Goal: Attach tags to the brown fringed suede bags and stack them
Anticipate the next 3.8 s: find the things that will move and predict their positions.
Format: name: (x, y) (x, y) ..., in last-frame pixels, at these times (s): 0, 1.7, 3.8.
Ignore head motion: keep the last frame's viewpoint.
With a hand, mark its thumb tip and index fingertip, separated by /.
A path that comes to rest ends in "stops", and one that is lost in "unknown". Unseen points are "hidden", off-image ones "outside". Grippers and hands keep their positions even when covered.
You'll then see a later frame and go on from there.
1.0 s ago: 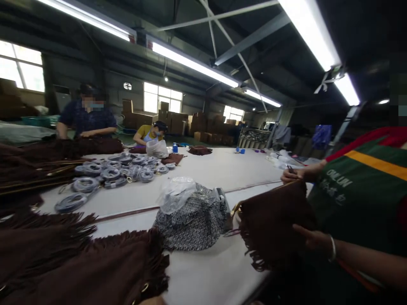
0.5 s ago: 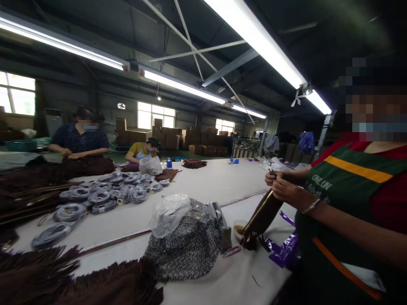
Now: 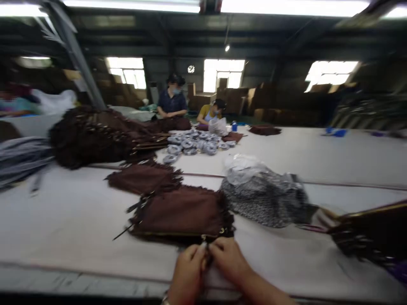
brown fringed suede bags: (145, 178) (145, 178) (169, 168)
small clear plastic sleeve: (204, 251) (211, 271) (194, 251)
left hand: (206, 245)/(204, 265) (203, 298)/(205, 289) (156, 164)/(161, 162)
right hand: (208, 248)/(209, 261) (221, 260)/(211, 253) (218, 225)/(220, 216)

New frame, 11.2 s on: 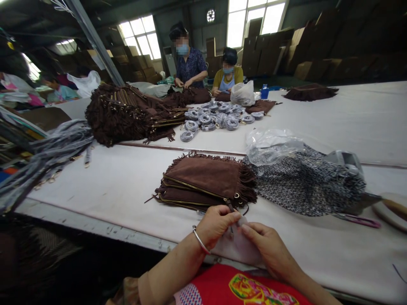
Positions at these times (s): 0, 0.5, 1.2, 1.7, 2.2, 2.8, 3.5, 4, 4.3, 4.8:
small clear plastic sleeve: (239, 237) (237, 234) (223, 218) (223, 218) (225, 224) (225, 225) (223, 221) (222, 221) (221, 221) (219, 217)
left hand: (242, 213)/(237, 220) (229, 222)/(229, 227) (226, 205)/(225, 213) (225, 214)/(225, 215) (221, 211)/(222, 216) (220, 204)/(221, 215) (227, 207)/(223, 216) unknown
right hand: (242, 227)/(237, 232) (238, 216)/(232, 225) (231, 215)/(228, 216) (226, 209)/(223, 212) (219, 208)/(224, 212) (228, 213)/(220, 208) unknown

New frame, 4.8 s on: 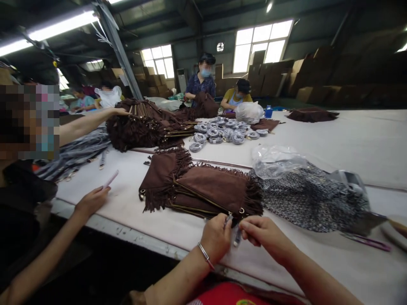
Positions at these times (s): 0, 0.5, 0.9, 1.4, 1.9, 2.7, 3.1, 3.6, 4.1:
brown fringed suede bags: (218, 188) (218, 188) (218, 188) (218, 188) (218, 188) (218, 188) (218, 188) (218, 188) (219, 180)
small clear plastic sleeve: (228, 224) (229, 230) (228, 231) (229, 229) (228, 229) (224, 224) (229, 233) (233, 230) (242, 210)
small piece of tape: (237, 227) (229, 220) (228, 220) (229, 222) (227, 223) (226, 217) hidden hidden hidden
left hand: (230, 221)/(231, 227) (227, 223)/(228, 228) (228, 225)/(227, 230) (228, 220)/(229, 230) (229, 225)/(231, 236) (225, 217)/(226, 225) (221, 231)/(220, 228) (233, 225)/(232, 223) (245, 195)/(242, 200)
right hand: (239, 224)/(242, 237) (227, 214)/(235, 228) (230, 222)/(232, 232) (230, 224)/(230, 231) (233, 224)/(230, 231) (239, 219)/(237, 222) (244, 223)/(243, 222) (243, 226)/(245, 225) (243, 225)/(240, 228)

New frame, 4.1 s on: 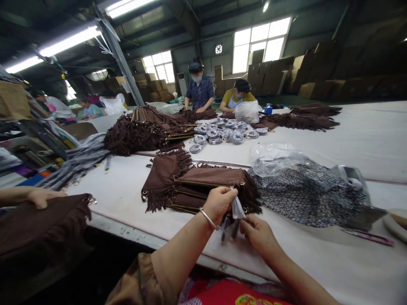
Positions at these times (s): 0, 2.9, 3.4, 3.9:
small clear plastic sleeve: hidden hidden (261, 200) (245, 227)

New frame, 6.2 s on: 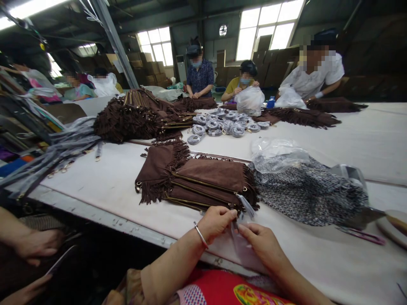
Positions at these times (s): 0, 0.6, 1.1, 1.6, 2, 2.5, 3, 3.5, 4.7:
small clear plastic sleeve: (242, 243) (230, 230) (227, 228) (234, 231) (235, 231) (235, 231) (236, 231) (236, 232) hidden
left hand: (239, 212)/(235, 222) (225, 214)/(226, 221) (232, 206)/(229, 216) (230, 208)/(231, 216) (230, 210)/(230, 214) (230, 208)/(228, 212) (230, 209)/(231, 214) (232, 204)/(231, 217) unknown
right hand: (239, 226)/(238, 236) (238, 216)/(239, 229) (235, 217)/(232, 221) (234, 208)/(232, 211) (233, 206)/(226, 204) (232, 205)/(230, 208) (232, 208)/(230, 211) (232, 209)/(235, 213) unknown

